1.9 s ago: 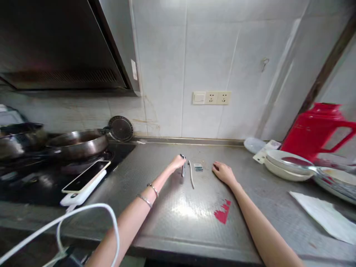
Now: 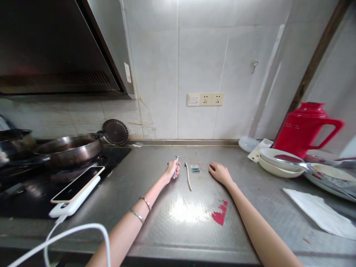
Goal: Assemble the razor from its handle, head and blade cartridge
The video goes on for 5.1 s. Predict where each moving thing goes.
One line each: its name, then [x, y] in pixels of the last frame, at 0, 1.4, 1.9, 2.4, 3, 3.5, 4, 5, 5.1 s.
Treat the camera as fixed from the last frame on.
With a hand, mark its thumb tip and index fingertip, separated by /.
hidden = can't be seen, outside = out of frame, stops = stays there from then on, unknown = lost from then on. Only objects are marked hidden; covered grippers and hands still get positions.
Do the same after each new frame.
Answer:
black and silver razor handle: [176, 167] [177, 161] [181, 164] [183, 165] stops
white toothbrush: [188, 177] [202, 151] [199, 160] [199, 162] [200, 160] [199, 160] [200, 158] stops
left hand: [177, 161]/[180, 165] [180, 162]/[180, 163] [180, 163]/[183, 168] [183, 164]/[185, 171] stops
right hand: [210, 168]/[209, 167] [206, 155]/[203, 157] [200, 160]/[201, 166] [201, 161]/[202, 167] [201, 160]/[202, 164] stops

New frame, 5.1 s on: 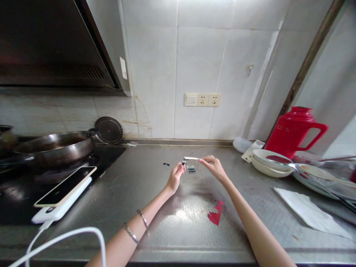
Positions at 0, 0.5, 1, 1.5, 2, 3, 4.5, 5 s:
white toothbrush: [199, 159] [198, 160] [197, 159] [199, 159] [196, 161] [201, 159] [194, 178] [189, 181]
left hand: [182, 164]/[184, 172] [181, 164]/[183, 171] [183, 164]/[185, 172] [184, 166]/[186, 173] [185, 166]/[187, 174] [183, 164]/[186, 171] [183, 164]/[181, 166] [182, 164]/[181, 166]
right hand: [199, 160]/[199, 163] [199, 161]/[198, 163] [198, 160]/[197, 163] [200, 161]/[199, 163] [199, 161]/[198, 164] [201, 160]/[200, 163] [194, 184]/[192, 174] [189, 185]/[191, 175]

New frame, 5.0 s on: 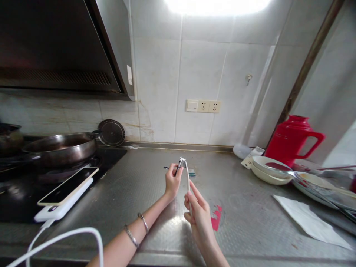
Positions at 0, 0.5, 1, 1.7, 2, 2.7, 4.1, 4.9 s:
black and silver razor handle: [179, 166] [178, 166] [180, 168] [178, 167] [176, 165] [176, 163] [184, 172] [179, 163]
white toothbrush: [189, 184] [188, 185] [187, 182] [181, 185] [176, 185] [195, 160] [194, 164] [200, 161]
right hand: [189, 188]/[191, 179] [188, 187]/[190, 178] [185, 185]/[189, 176] [180, 186]/[183, 177] [176, 189]/[178, 179] [198, 157]/[200, 170] [198, 161]/[199, 172] [204, 159]/[204, 170]

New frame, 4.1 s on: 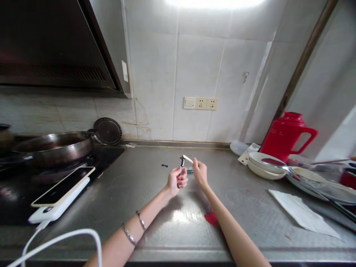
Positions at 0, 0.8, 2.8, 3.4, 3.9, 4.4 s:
black and silver razor handle: [181, 170] [176, 161] hidden [178, 163] stops
white toothbrush: [192, 162] [197, 159] [186, 169] [184, 171] [183, 170] [186, 171]
right hand: [195, 159]/[197, 170] [201, 157]/[201, 168] [186, 170]/[185, 177] stops

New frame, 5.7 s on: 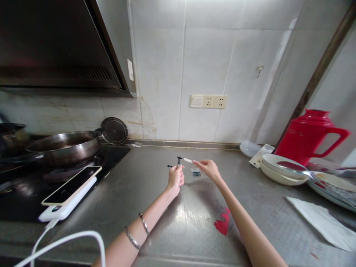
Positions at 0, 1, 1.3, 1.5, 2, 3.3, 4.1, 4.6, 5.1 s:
white toothbrush: [194, 162] [199, 162] [195, 161] [199, 162] [198, 159] [202, 160] [198, 168] [193, 187] [192, 189]
left hand: [183, 162]/[182, 168] [186, 165]/[185, 171] [189, 168]/[188, 173] [186, 166]/[185, 171] [187, 167]/[186, 173] [188, 165]/[187, 171] [184, 161]/[183, 166] stops
right hand: [195, 162]/[197, 168] [198, 161]/[200, 166] [196, 160]/[197, 165] [199, 160]/[200, 166] [199, 159]/[199, 164] [203, 158]/[203, 163] [198, 169]/[198, 174] [192, 177]/[193, 181] [191, 180]/[192, 181]

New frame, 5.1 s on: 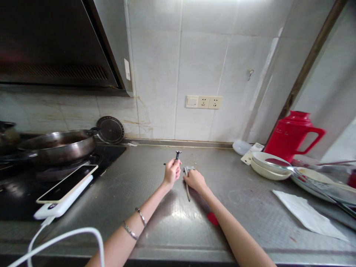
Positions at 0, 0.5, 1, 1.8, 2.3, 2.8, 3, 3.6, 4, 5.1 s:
black and silver razor handle: [177, 157] [176, 160] [177, 161] [177, 162] [177, 162] [176, 162] [176, 162] [176, 161] [178, 162] [184, 164]
small dark razor blade cartridge: [191, 169] [191, 169] [190, 169] [190, 170] [190, 168] [189, 166] [189, 166] [189, 164] [187, 158] [184, 157]
left hand: [181, 160]/[180, 165] [180, 162]/[179, 167] [180, 163]/[180, 168] [181, 163]/[180, 169] [181, 164]/[180, 169] [179, 163]/[179, 168] [179, 163]/[179, 168] [179, 163]/[178, 168] [180, 164]/[181, 165] [187, 169]/[185, 168]
right hand: [187, 177]/[187, 178] [195, 165]/[193, 167] [192, 170]/[190, 170] [193, 170]/[192, 172] [194, 168]/[192, 170] [191, 167]/[189, 168] [191, 168]/[188, 168] [192, 168]/[189, 166] [190, 160]/[190, 159] [189, 159]/[188, 157]

